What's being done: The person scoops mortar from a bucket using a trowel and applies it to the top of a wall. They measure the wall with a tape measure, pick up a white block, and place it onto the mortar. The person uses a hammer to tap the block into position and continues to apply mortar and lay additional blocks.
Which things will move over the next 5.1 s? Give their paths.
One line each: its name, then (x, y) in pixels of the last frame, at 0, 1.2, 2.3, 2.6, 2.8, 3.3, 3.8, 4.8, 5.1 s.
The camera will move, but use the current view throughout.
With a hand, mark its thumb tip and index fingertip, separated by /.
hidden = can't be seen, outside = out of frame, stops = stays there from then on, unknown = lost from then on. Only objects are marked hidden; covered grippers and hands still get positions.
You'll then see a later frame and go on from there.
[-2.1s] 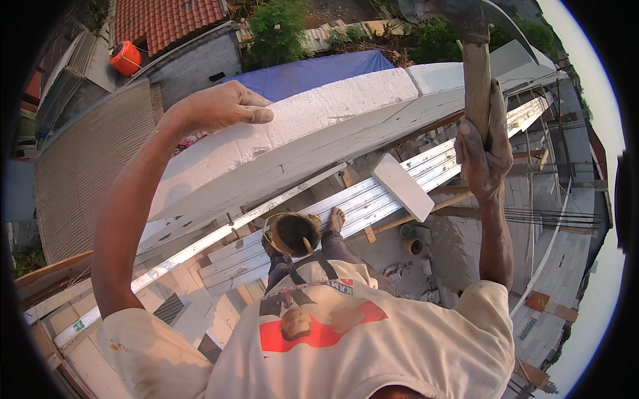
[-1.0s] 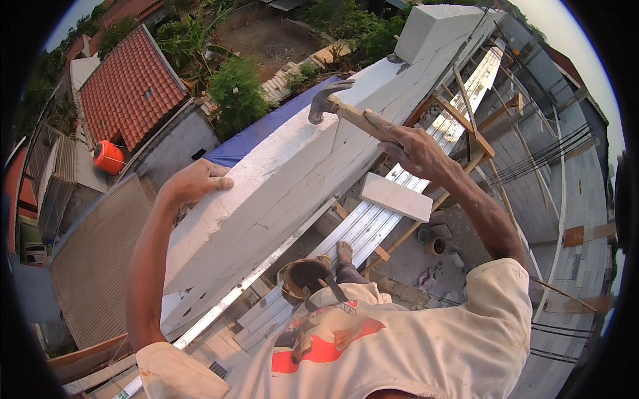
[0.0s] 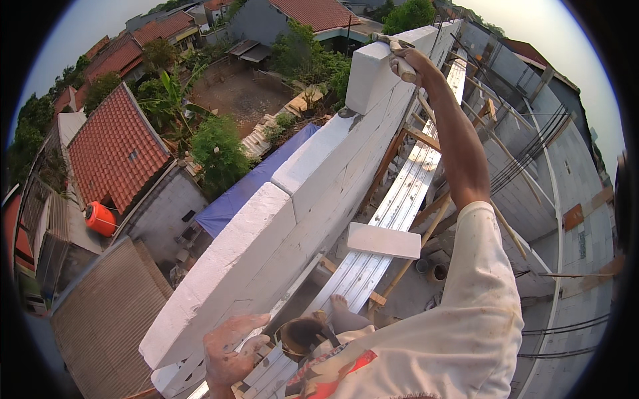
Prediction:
mortar bucket with green handle grip: (303, 337) (304, 339) (337, 284) (356, 262) (362, 273) (343, 295) (332, 291) (337, 296) (327, 304)
pointed trowel with wooden handle: hidden (320, 349) (349, 289) (363, 280) (355, 294) (335, 322) (374, 191) (309, 187) (290, 272)
left hand: (266, 336)/(261, 313) (284, 353)/(283, 359) (313, 280)/(314, 290) (325, 252)/(326, 265) (327, 255)/(330, 269) (283, 285)/(296, 288) (279, 298)/(281, 291) (283, 303)/(288, 297) (271, 307)/(280, 301)
right hand: (394, 50)/(391, 51) (314, 346)/(316, 342) (356, 305)/(357, 300) (365, 299)/(366, 294) (359, 313)/(361, 306) (348, 335)/(351, 339) (373, 215)/(366, 218) (323, 209)/(322, 198) (317, 280)/(320, 271)

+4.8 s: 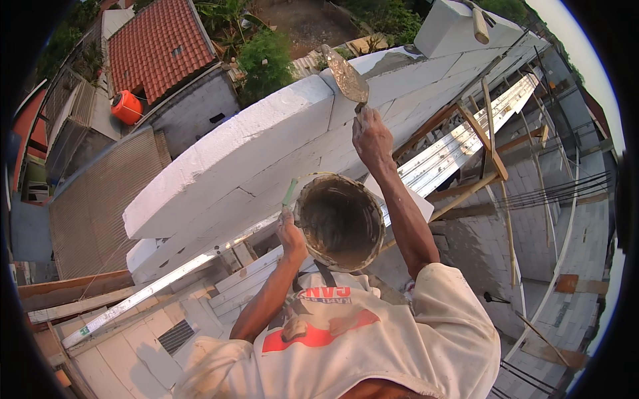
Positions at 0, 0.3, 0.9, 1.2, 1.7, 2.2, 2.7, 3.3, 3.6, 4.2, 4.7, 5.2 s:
mortar bucket with green handle grip: (338, 221) (326, 225) (320, 235) (314, 234) (314, 228) (308, 240) (302, 238) (310, 238) (313, 235) (311, 230) stops
pointed trowel with wooden handle: (354, 92) (312, 162) (339, 224) (336, 234) (300, 252) (349, 124) (276, 183) (331, 223) (324, 229) (303, 251) (306, 149) (294, 112)
left hand: (284, 210)/(290, 207) (271, 208)/(282, 206) (275, 195)/(284, 209) (270, 195)/(274, 210) (260, 200)/(271, 208) (253, 217)/(265, 214) (249, 215)/(262, 214) (259, 196)/(264, 214) (262, 191)/(265, 209) (265, 194)/(267, 211) (260, 209)/(270, 208) (256, 206)/(267, 200)
right hand: (357, 126)/(360, 115) (328, 190)/(334, 183) (335, 250)/(341, 241) (336, 258)/(340, 251) (304, 270)/(311, 275) (327, 161)/(330, 153) (297, 210)/(297, 193) (327, 249)/(333, 240) (327, 255)/(328, 241) (307, 273)/(314, 273) (329, 195)/(329, 175) (328, 145)/(324, 131)

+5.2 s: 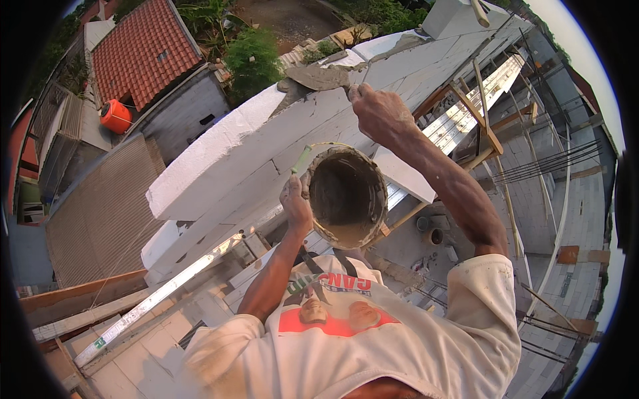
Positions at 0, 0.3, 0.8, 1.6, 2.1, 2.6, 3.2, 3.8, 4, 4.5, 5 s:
mortar bucket with green handle grip: (344, 196) (350, 190) (372, 185) (368, 175) (370, 174) (379, 166) (404, 170) (379, 173) (377, 175) (384, 164) (407, 168)
pointed trowel with wooden handle: (334, 81) (380, 129) (375, 191) (392, 157) (400, 60) (434, 113) (389, 193) (418, 141) (441, 64) (426, 74) (409, 174)
left hand: (291, 177)/(300, 172) (297, 167)/(308, 172) (336, 149)/(343, 159) (314, 150)/(322, 151) (317, 154)/(326, 153) (323, 141)/(335, 144) (365, 131)/(364, 151) (331, 145)/(336, 147) (330, 151)/(335, 152) (334, 141)/(342, 139) (376, 129)/(374, 148)
right hand: (368, 109)/(363, 97) (392, 172)/(396, 160) (376, 214)/(377, 207) (405, 184)/(403, 188) (429, 83)/(427, 73) (443, 144)/(445, 143) (394, 212)/(394, 208) (430, 164)/(428, 171) (451, 95)/(451, 93) (437, 109)/(436, 102) (404, 189)/(409, 183)

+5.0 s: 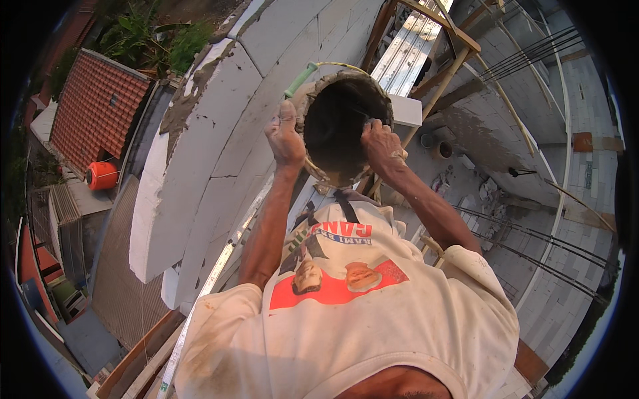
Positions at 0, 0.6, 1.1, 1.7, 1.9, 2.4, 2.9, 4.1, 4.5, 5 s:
mortar bucket with green handle grip: (343, 127) (346, 121) (339, 116) (337, 126) (336, 125) (342, 131) (341, 149) (358, 148) stops
pointed trowel with wooden handle: (365, 119) (353, 144) (349, 122) outside outside outside (390, 29) (365, 158) stops
left hand: (286, 102)/(295, 121) (288, 106)/(297, 125) (268, 118)/(282, 115) (279, 132)/(288, 127) (280, 135)/(291, 131) (287, 139)/(295, 136) (295, 145)/(301, 149) (313, 183)/(315, 189) (307, 232)/(300, 236) (336, 105)/(332, 110)
right hand: (366, 138)/(370, 129) (355, 164)/(360, 159) (366, 144)/(373, 135) outside outside outside (406, 37)/(403, 46) (369, 161)/(374, 160) (383, 161)/(387, 154) (400, 128)/(403, 136)

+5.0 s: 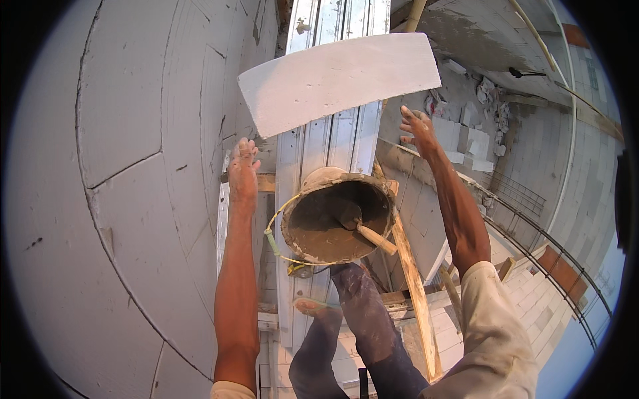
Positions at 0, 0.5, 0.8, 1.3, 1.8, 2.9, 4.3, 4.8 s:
white concrete block: (339, 80) (343, 81) (351, 114) (348, 100) (376, 148) hidden hidden hidden
left hand: (242, 142)/(246, 141) (249, 110)/(261, 117) (251, 146)/(259, 160) (275, 159)/(238, 131) (255, 225)/(251, 189) unknown
right hand: (403, 109)/(408, 113) (416, 79)/(414, 80) (419, 78)/(424, 90) (403, 102)/(385, 56) (435, 151)/(426, 120) unknown

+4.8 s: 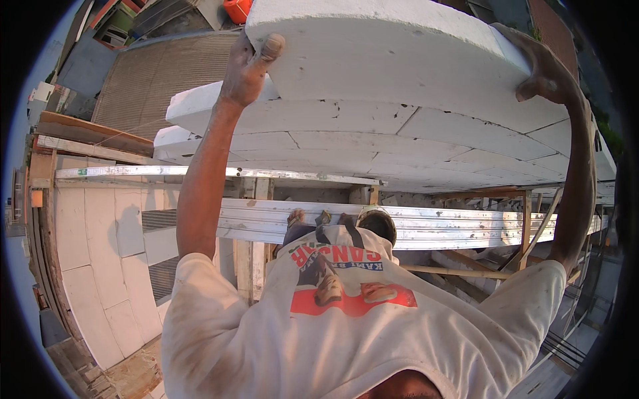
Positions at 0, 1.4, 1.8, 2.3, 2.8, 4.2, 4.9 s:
claw hammer with wooden handle: (603, 136) (603, 136) (594, 142) (603, 168) (598, 114) (414, 146) (422, 117)
white concrete block: (394, 55) (433, 68) (468, 63) (460, 71) (446, 61) (414, 37) (412, 29)
left hand: (277, 41)/(278, 17) (239, 45)/(250, 38) (297, 18)/outside (366, 25)/outside (380, 30)/outside outside outside
right hand: (534, 98)/(498, 26) (566, 70)/(573, 48) (586, 123)/(583, 129) (593, 146)/(599, 135) (561, 82)/(571, 63) (410, 147)/(407, 123) (415, 118)/(414, 88)

